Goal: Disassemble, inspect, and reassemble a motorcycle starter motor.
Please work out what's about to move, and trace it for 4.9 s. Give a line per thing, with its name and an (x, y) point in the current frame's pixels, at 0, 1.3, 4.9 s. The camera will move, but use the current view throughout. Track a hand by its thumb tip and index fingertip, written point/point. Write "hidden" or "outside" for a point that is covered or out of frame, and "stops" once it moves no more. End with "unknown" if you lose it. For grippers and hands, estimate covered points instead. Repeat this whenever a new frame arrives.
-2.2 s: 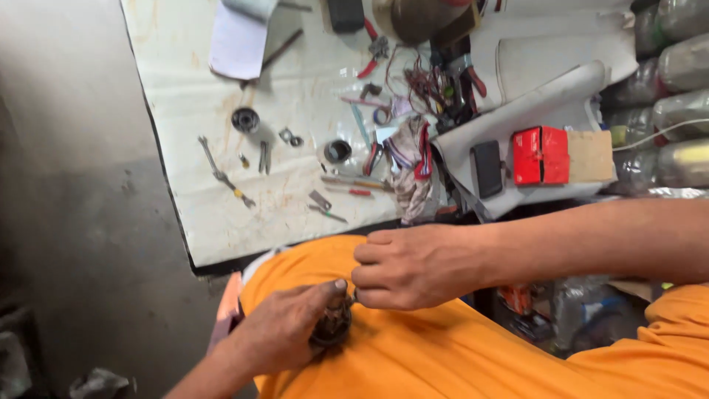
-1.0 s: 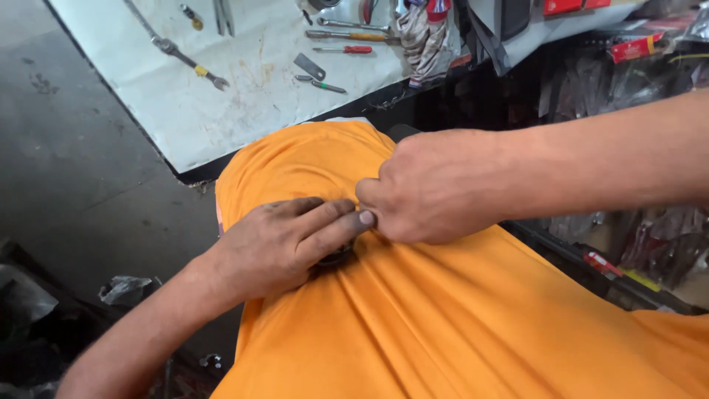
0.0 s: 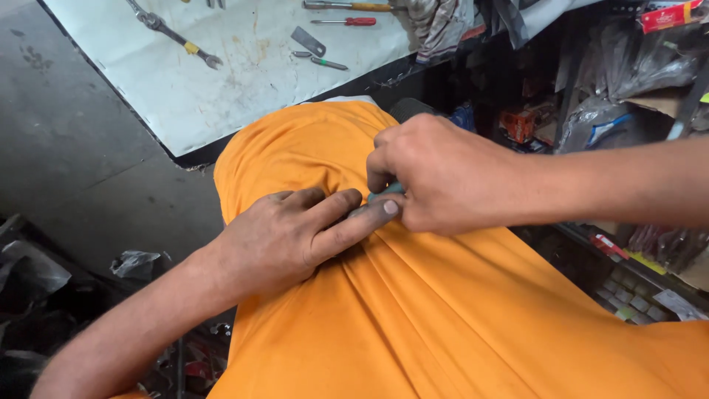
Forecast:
green-handled screwdriver: (384, 194) (357, 40) hidden
left hand: (342, 242)/(389, 204) (360, 155)/outside outside
right hand: (394, 208)/(385, 192) (345, 50)/(353, 39) unknown

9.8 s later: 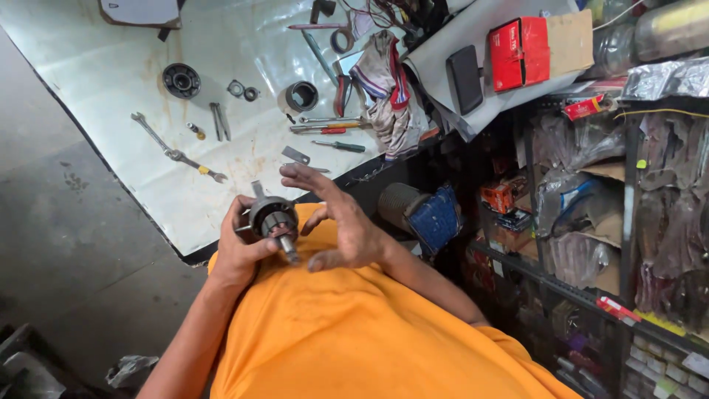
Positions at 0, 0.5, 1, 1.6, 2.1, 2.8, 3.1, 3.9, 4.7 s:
starter armature with end bracket: (275, 222) (257, 208) (288, 197) (337, 202) (363, 253) (364, 258) (359, 255) (356, 264) (334, 216)
cylindrical metal motor housing: (300, 96) (300, 96) (327, 107) (380, 191) (387, 234) hidden hidden hidden (373, 216)
left hand: (277, 244)/(260, 206) (271, 224)/(237, 200) (308, 209)/(263, 186) (349, 216)/(322, 190) (387, 274)/(342, 238) (343, 263)/(331, 248) (341, 261)/(332, 245) (336, 263)/(324, 249) (305, 227)/(282, 197)
right hand: (311, 266)/(302, 161) (295, 137)/(301, 90) (339, 99)/(322, 105) (375, 218)/(339, 168) (386, 255)/(331, 221) (379, 265)/(333, 233) (376, 260)/(333, 229) (383, 263)/(335, 237) (350, 226)/(323, 182)

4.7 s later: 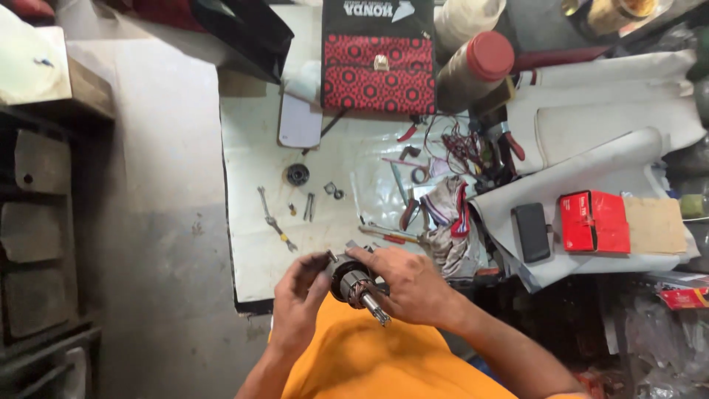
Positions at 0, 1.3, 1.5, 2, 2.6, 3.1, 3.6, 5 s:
starter armature with end bracket: (353, 282) (279, 243) (281, 243) (284, 242) (281, 247) (289, 265) (304, 296) (305, 280)
cylindrical metal motor housing: (380, 288) (353, 270) (356, 265) (338, 281) (332, 287) (336, 284) (341, 310) (346, 291)
left hand: (329, 282)/(323, 257) (272, 293)/(270, 210) (289, 294)/(270, 214) (311, 292)/(267, 213) (289, 296)/(277, 220) (273, 316)/(295, 237) (308, 353)/(304, 263) (304, 262)/(316, 254)
right hand: (361, 291)/(353, 251) (368, 288)/(355, 242) (384, 274)/(358, 236) (317, 315)/(344, 257) (325, 296)/(333, 270) (322, 290)/(314, 257) (333, 326)/(309, 282) (336, 307)/(310, 265)

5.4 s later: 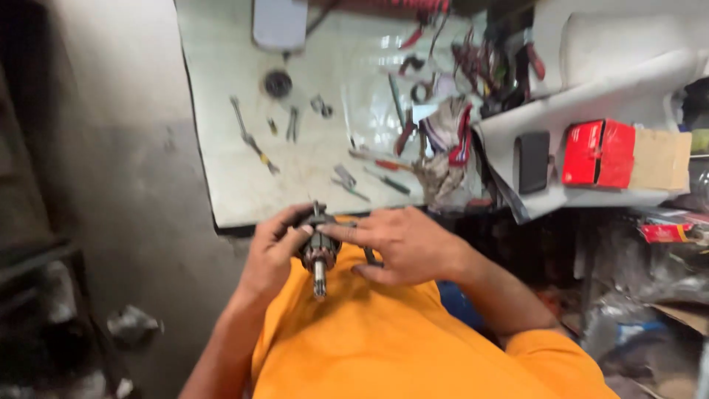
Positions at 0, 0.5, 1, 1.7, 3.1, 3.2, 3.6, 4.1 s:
starter armature with end bracket: (319, 244) (351, 253) (353, 245) (353, 242) (344, 219) stops
cylindrical metal motor housing: (372, 256) (399, 263) (397, 256) (401, 255) (429, 209) (424, 213) (401, 241) (383, 241)
left hand: (307, 229)/(317, 212) (369, 326)/(328, 204) (378, 307)/(338, 212) (371, 293)/(345, 212) (349, 235)/(328, 194) (350, 236)/(328, 194) (376, 250)/(325, 189) (361, 243)/(327, 197)
right hand: (359, 271)/(321, 226) (387, 281)/(351, 239) (385, 275)/(355, 230) (395, 281)/(361, 226) (463, 193)/(423, 192) (457, 207)/(429, 193) (383, 275)/(401, 221) (362, 260)/(387, 223)

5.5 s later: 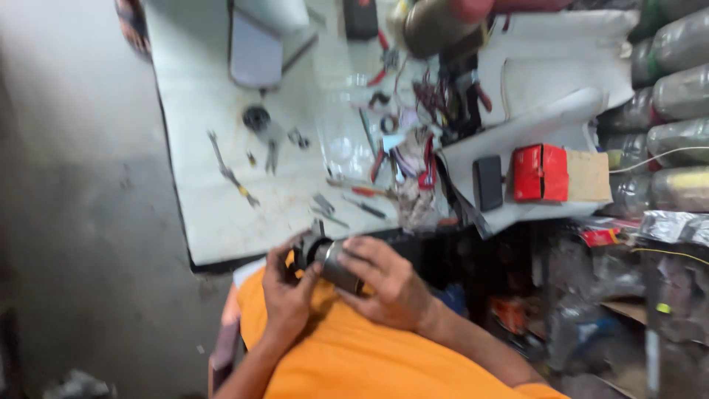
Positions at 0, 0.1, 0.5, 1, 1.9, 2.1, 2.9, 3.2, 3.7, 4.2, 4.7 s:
starter armature with end bracket: (314, 248) (309, 248) (296, 238) (299, 231) (295, 227) (297, 228) (295, 232) (295, 231) (290, 234) (294, 233) (296, 232)
cylindrical metal motor housing: (345, 267) (340, 266) (326, 272) (323, 262) (323, 252) (319, 254) (320, 255) (321, 254) (316, 253) stops
left hand: (319, 268)/(300, 239) (315, 262)/(299, 238) (302, 252)/(287, 237) (300, 241)/(291, 222) (298, 249)/(284, 218) (285, 237)/(287, 224) (303, 246)/(291, 224) (300, 247)/(290, 227) (283, 247)/(287, 238) stops
right hand: (341, 292)/(344, 257) (337, 292)/(339, 255) (322, 298)/(328, 260) (317, 290)/(321, 250) (312, 271)/(326, 219) (308, 271)/(319, 220) (308, 276)/(319, 226) (301, 274)/(323, 225) (297, 272)/(318, 230) stops

